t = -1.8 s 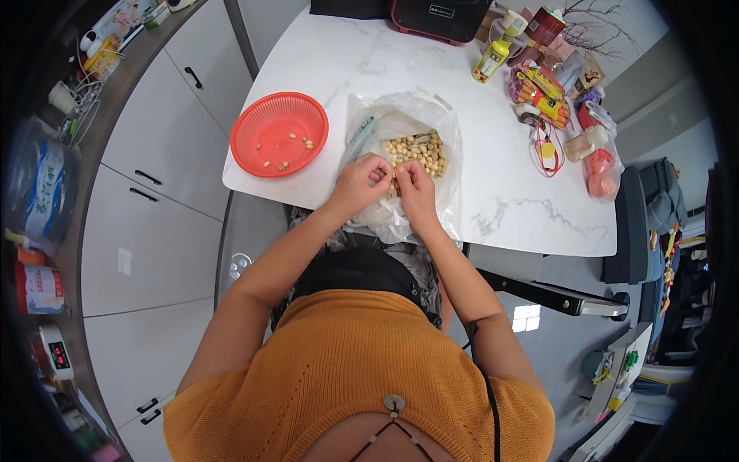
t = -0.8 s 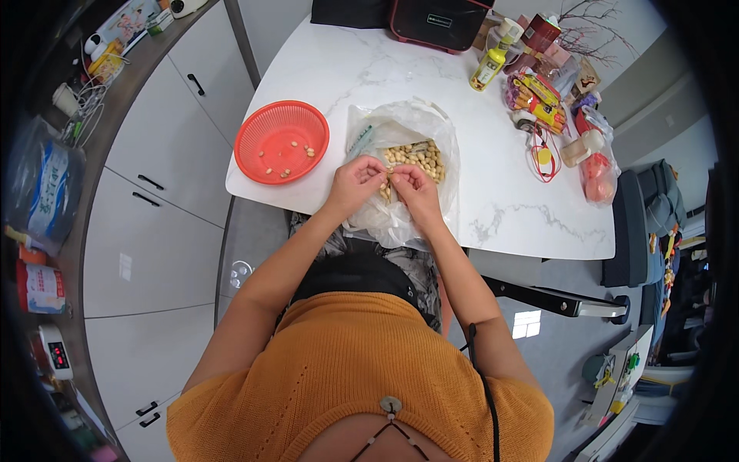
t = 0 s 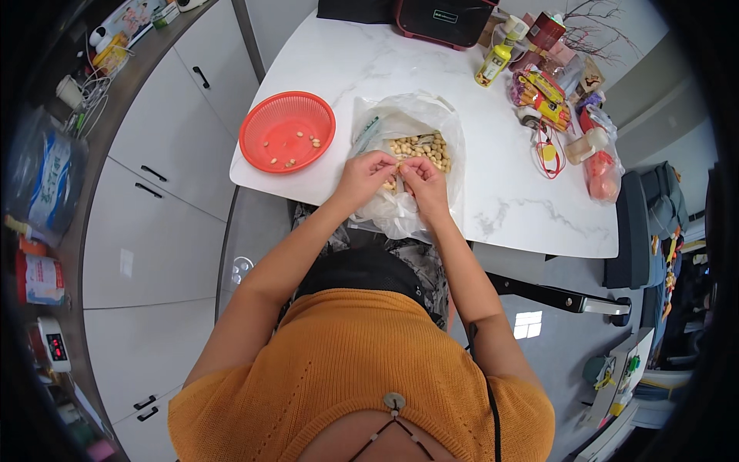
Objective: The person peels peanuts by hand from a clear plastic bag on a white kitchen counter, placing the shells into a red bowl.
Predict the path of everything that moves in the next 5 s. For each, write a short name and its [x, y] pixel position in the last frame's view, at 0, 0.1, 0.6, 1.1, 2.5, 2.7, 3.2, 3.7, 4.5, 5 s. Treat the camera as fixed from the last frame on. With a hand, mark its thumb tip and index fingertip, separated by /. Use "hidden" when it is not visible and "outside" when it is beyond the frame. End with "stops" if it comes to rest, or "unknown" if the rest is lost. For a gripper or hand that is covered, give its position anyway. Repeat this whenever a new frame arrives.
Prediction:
peanut: [398, 165] [399, 165] [398, 166] [399, 164] [403, 158] [399, 161] [396, 163] [395, 163] [394, 166] [381, 163]
left hand: [392, 169]/[394, 163] [392, 169]/[395, 165] [391, 166]/[391, 166] [388, 161]/[388, 158] [396, 161]/[400, 158] [390, 162]/[396, 160] [391, 164]/[396, 156] [392, 165]/[396, 156] [392, 164]/[393, 162] [375, 152]/[377, 156]

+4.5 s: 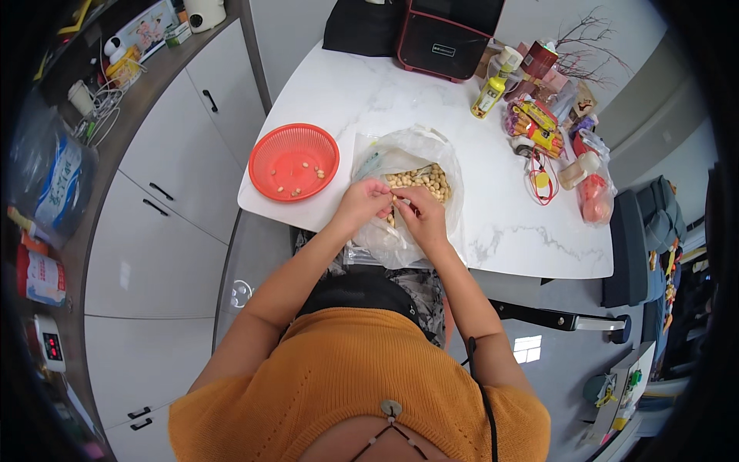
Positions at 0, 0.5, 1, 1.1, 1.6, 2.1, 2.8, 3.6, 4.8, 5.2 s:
left hand: [391, 196]/[392, 194] [375, 184]/[377, 188] [377, 185]/[385, 187] [377, 184]/[385, 187] [381, 189]/[389, 186] [386, 198]/[396, 185] [310, 149]/[313, 141] [395, 173]/[405, 150] [379, 176]/[390, 151] [378, 172]/[391, 147]
right hand: [399, 202]/[398, 191] [395, 210]/[395, 199] [398, 208]/[396, 201] [398, 207]/[397, 200] [400, 206]/[397, 200] [399, 205]/[397, 200] [400, 207]/[397, 202] [423, 165]/[423, 155] [416, 163]/[416, 160] [419, 157]/[417, 154]

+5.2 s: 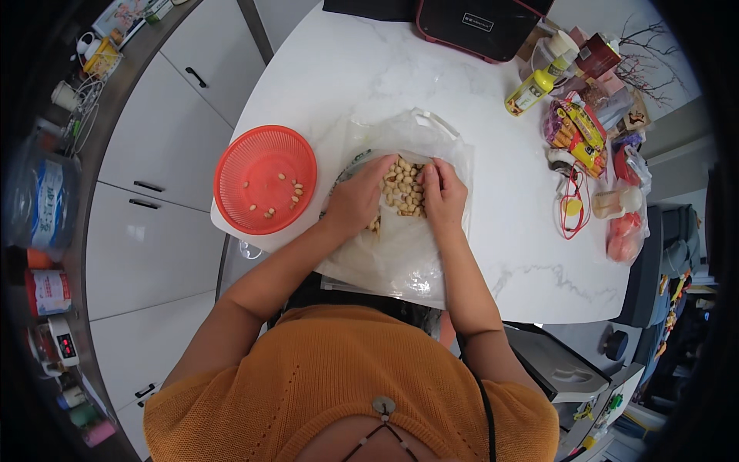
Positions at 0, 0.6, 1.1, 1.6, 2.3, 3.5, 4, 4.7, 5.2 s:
clear plastic bag of peanuts: [397, 202] [391, 214] [400, 200] [400, 203] [407, 246] [407, 233] [403, 220] [398, 219] [398, 218]
left hand: [374, 186]/[392, 156] [367, 216]/[381, 189] [372, 186]/[385, 161] [379, 189]/[394, 166] [388, 244]/[410, 223] [394, 239]/[407, 202] [394, 188]/[420, 172] [365, 248]/[370, 237] [365, 244]/[367, 236]
right hand: [429, 168]/[427, 161] [409, 193]/[410, 185] [405, 173]/[399, 160] [440, 175]/[436, 164] [442, 244]/[441, 227] [444, 199]/[437, 173] [398, 267]/[392, 261] [419, 244]/[421, 240] [395, 224]/[392, 211]

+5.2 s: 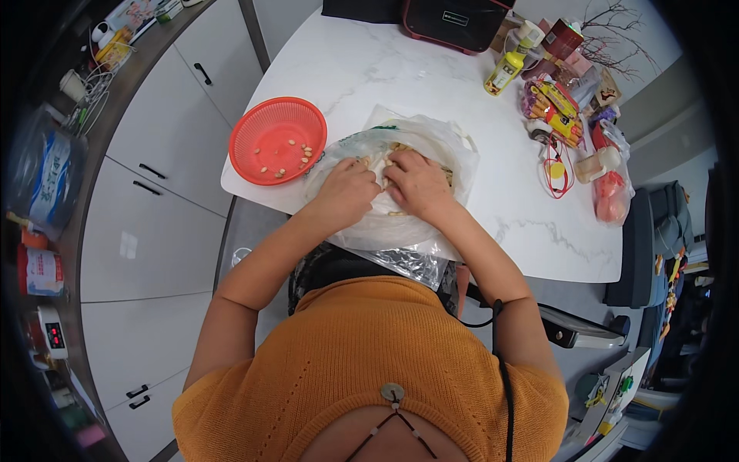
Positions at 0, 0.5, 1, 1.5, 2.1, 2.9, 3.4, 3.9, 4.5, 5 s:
clear plastic bag of peanuts: [396, 184] [398, 186] [400, 187] [399, 185] [420, 185] [432, 185] [428, 186] [427, 191] [423, 186] [420, 185]
left hand: [369, 206]/[370, 197] [370, 200]/[374, 196] [373, 198]/[376, 193] [367, 189]/[375, 180] [381, 204]/[380, 201] [406, 221]/[408, 216] [393, 229]/[402, 222] [391, 210]/[398, 194] [393, 178]/[406, 160] [390, 189]/[403, 182]
right hand: [395, 185]/[391, 172] [405, 194]/[402, 184] [401, 193]/[399, 182] [401, 184]/[403, 177] [440, 206]/[435, 205] [438, 220]/[438, 221] [431, 210]/[430, 208] [427, 226]/[431, 213] [418, 178]/[414, 167] [413, 178]/[412, 170]

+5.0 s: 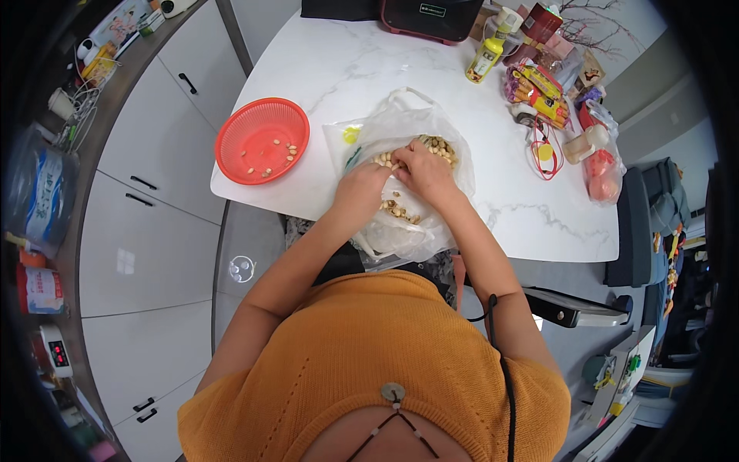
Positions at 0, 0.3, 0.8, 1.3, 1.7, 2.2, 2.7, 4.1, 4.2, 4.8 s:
peanut: hidden hidden hidden hidden hidden hidden [409, 187] [391, 172] stops
left hand: [377, 181]/[390, 174] [387, 204]/[395, 202] [388, 208]/[394, 207] [391, 191]/[398, 186] [385, 183]/[396, 172] [385, 191]/[395, 186] [391, 193]/[396, 188] [388, 177]/[386, 170] [389, 179]/[387, 172] [389, 181]/[386, 177]
right hand: [400, 169]/[398, 161] [401, 165]/[404, 160] [406, 159]/[411, 158] [414, 172]/[420, 167] [424, 173]/[428, 166] [410, 182]/[416, 179] [419, 188]/[423, 185] [394, 178]/[390, 175] [395, 179]/[391, 177] [392, 180]/[390, 181]

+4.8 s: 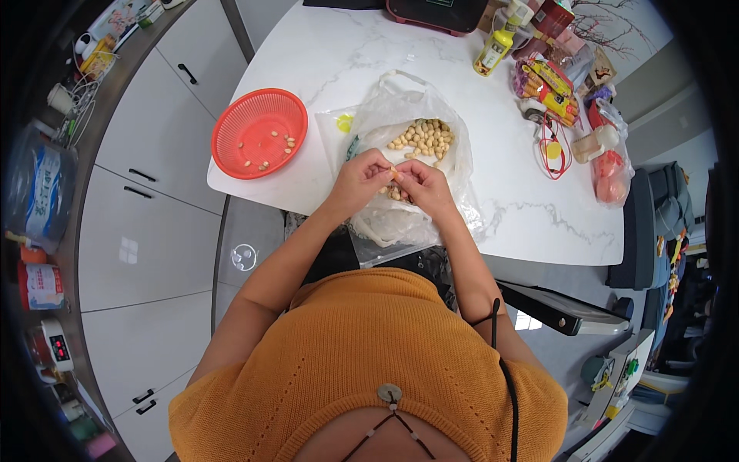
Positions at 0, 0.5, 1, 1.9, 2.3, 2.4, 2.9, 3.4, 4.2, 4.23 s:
left hand: [391, 176]/[389, 171] [391, 169]/[390, 167] [380, 161]/[382, 161] [379, 162]/[380, 163] [380, 162]/[383, 160] stops

